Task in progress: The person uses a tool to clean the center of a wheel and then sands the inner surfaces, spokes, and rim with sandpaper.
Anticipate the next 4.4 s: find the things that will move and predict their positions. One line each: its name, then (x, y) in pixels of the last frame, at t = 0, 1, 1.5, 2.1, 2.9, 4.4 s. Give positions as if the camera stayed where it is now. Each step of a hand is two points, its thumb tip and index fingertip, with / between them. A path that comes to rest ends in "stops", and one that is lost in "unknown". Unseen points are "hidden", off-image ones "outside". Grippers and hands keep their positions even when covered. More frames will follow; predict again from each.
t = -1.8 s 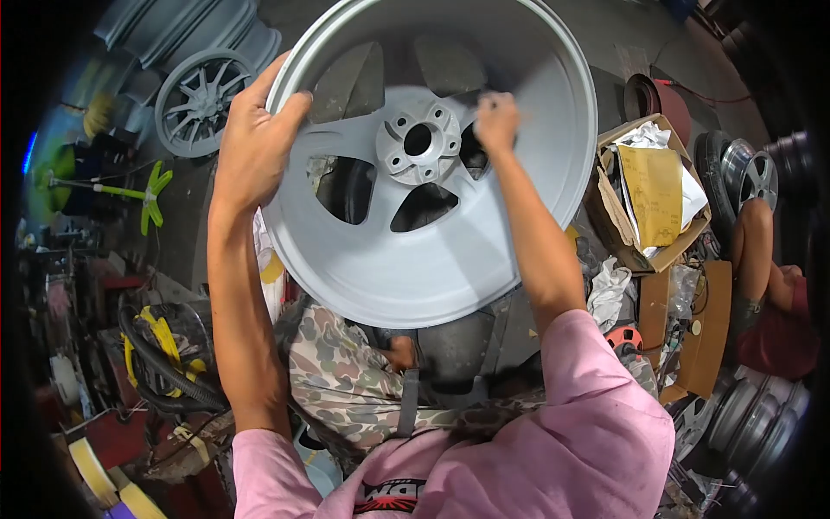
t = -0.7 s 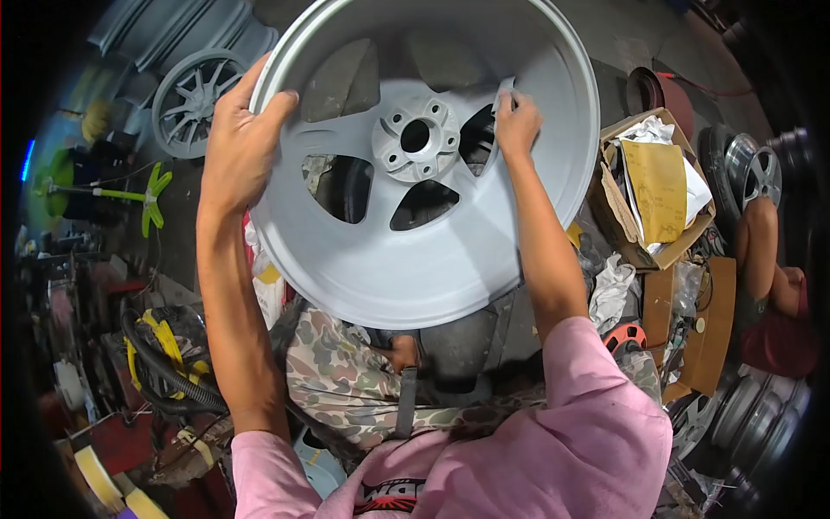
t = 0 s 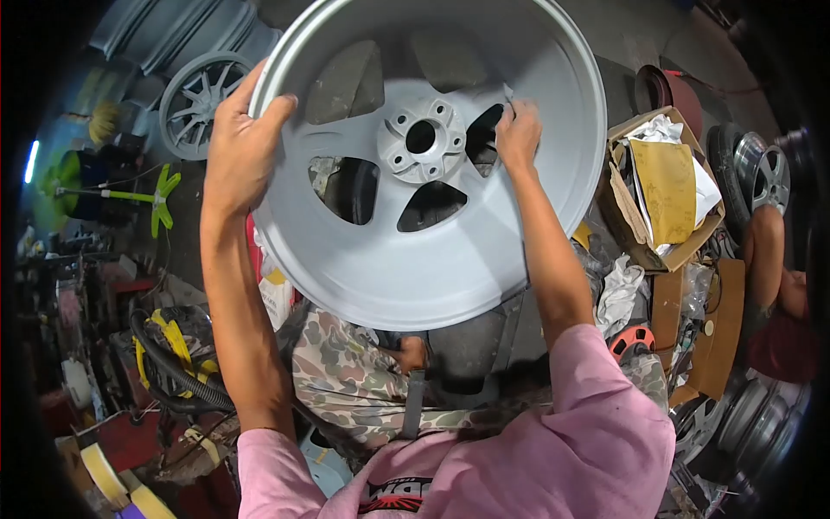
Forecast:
grey five-spoke wheel: (424, 143) (429, 141) (429, 140) (427, 148) (407, 165) (386, 176)
light grey sandpaper piece: (507, 95) (456, 87) (468, 114) (463, 187) (472, 181) (421, 194)
right hand: (495, 114)/(494, 108) (469, 113)/(459, 96) (473, 120)/(463, 105) (470, 189)/(468, 185) (470, 183)/(472, 184) (423, 215)/(421, 203)

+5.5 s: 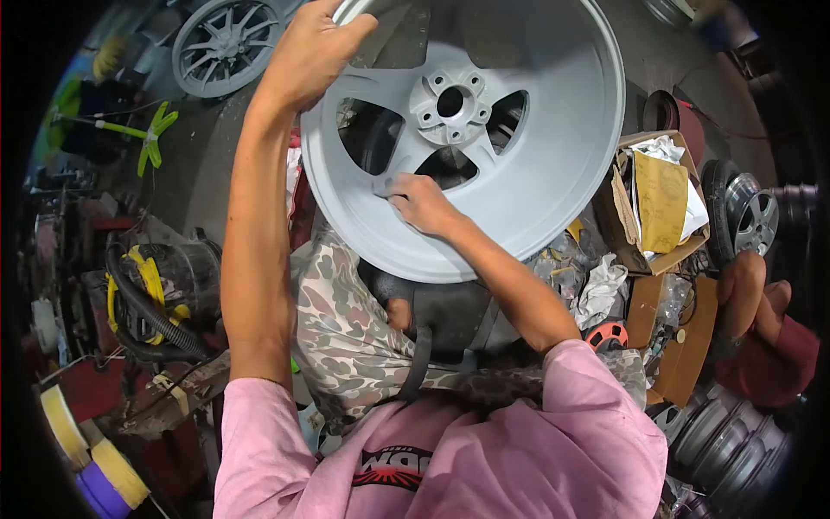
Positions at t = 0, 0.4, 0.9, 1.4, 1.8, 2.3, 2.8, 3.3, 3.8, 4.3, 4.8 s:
grey five-spoke wheel: (455, 110) (463, 109) (459, 114) (463, 112) (469, 115) (472, 113) (489, 108) (493, 103) (480, 114) (479, 114) (477, 123)
light grey sandpaper piece: (384, 187) (400, 190) (411, 153) (350, 156) (374, 186) (519, 129) (445, 26) (481, 102) (506, 172) (376, 191) (593, 237)
left hand: (377, 15)/outside (384, 16)/outside (378, 29)/outside (377, 20)/outside (392, 27)/outside (387, 29)/outside (396, 37)/(406, 1) (404, 39)/(411, 0) (413, 45)/(420, 6) (382, 27)/(377, 19) (397, 3)/(387, 2)
right hand: (401, 192)/(394, 189) (414, 197)/(403, 182) (411, 192)/(408, 184) (366, 178)/(358, 166) (390, 186)/(384, 178) (522, 149)/(522, 147) (444, 33)/(439, 36) (479, 42)/(477, 38) (511, 164)/(505, 154) (393, 192)/(390, 190) (600, 239)/(597, 232)

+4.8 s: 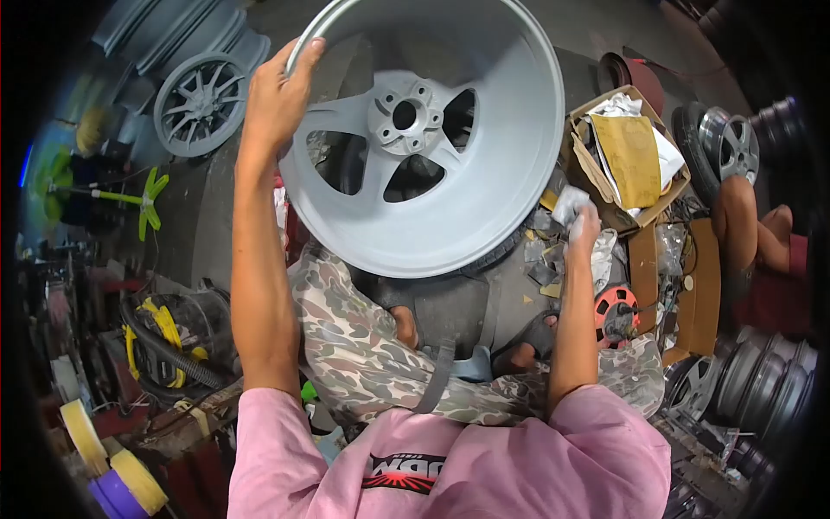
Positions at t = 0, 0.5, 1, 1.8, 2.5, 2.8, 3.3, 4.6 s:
light grey sandpaper piece: (569, 205) (505, 273) (494, 291) (472, 113) (429, 74) (435, 79) (567, 138) hidden
left hand: (319, 42)/(316, 43) (286, 37)/(289, 40) (270, 41)/(279, 48) (284, 43)/(294, 46) (281, 49)/(286, 54) (277, 48)/(284, 50) (277, 51)/(273, 57) (275, 67)/(267, 61)
right hand: (576, 206)/(572, 200) (510, 265)/(512, 265) (497, 283)/(500, 283) (474, 118)/(473, 111) (440, 85)/(434, 81) (442, 86)/(435, 80) (564, 141)/(561, 133) (536, 240)/(548, 237)

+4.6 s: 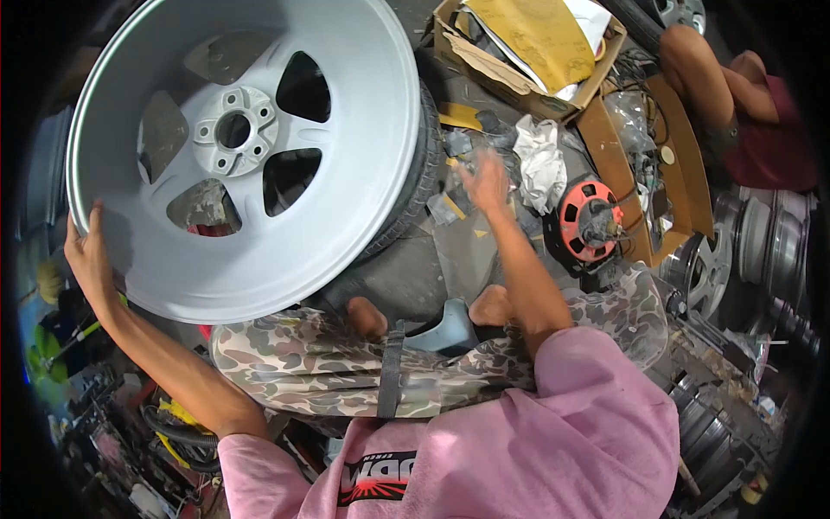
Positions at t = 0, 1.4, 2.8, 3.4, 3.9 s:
grey five-spoke wheel: (239, 136) (148, 158) (148, 158) (148, 158) (175, 139)
dark sandpaper piece with yellow backing: hidden (130, 188) (98, 185) (115, 194) (283, 66)
left hand: (95, 204)/(92, 199) (136, 216)/(111, 195) (102, 200)/(71, 178) (102, 190)/(83, 168) (79, 164)/(79, 152)
right hand: (458, 170)/(471, 160) (152, 208)/(151, 179) (134, 202)/(116, 169) (117, 184)/(112, 183) (282, 85)/(280, 70)

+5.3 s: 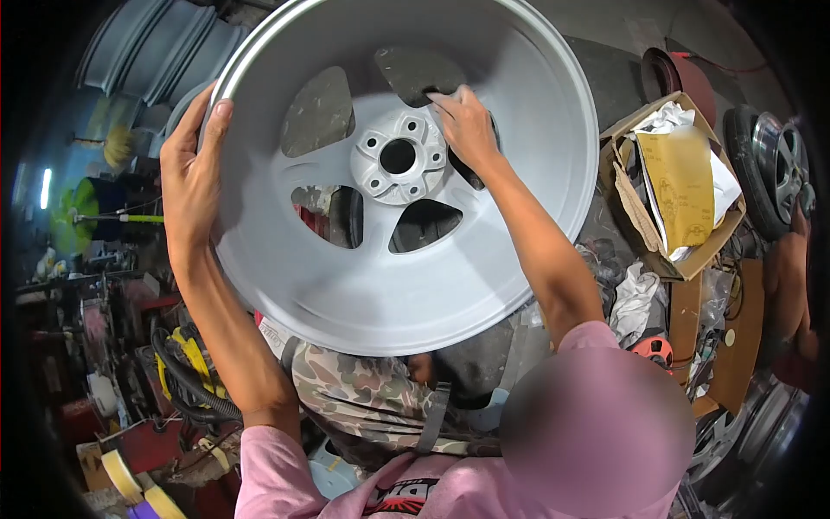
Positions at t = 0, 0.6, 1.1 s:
dark sandpaper piece with yellow backing: (436, 96) (426, 94) (450, 120)
right hand: (449, 117)/(436, 104) (439, 112)/(431, 100) (462, 133)/(446, 121)

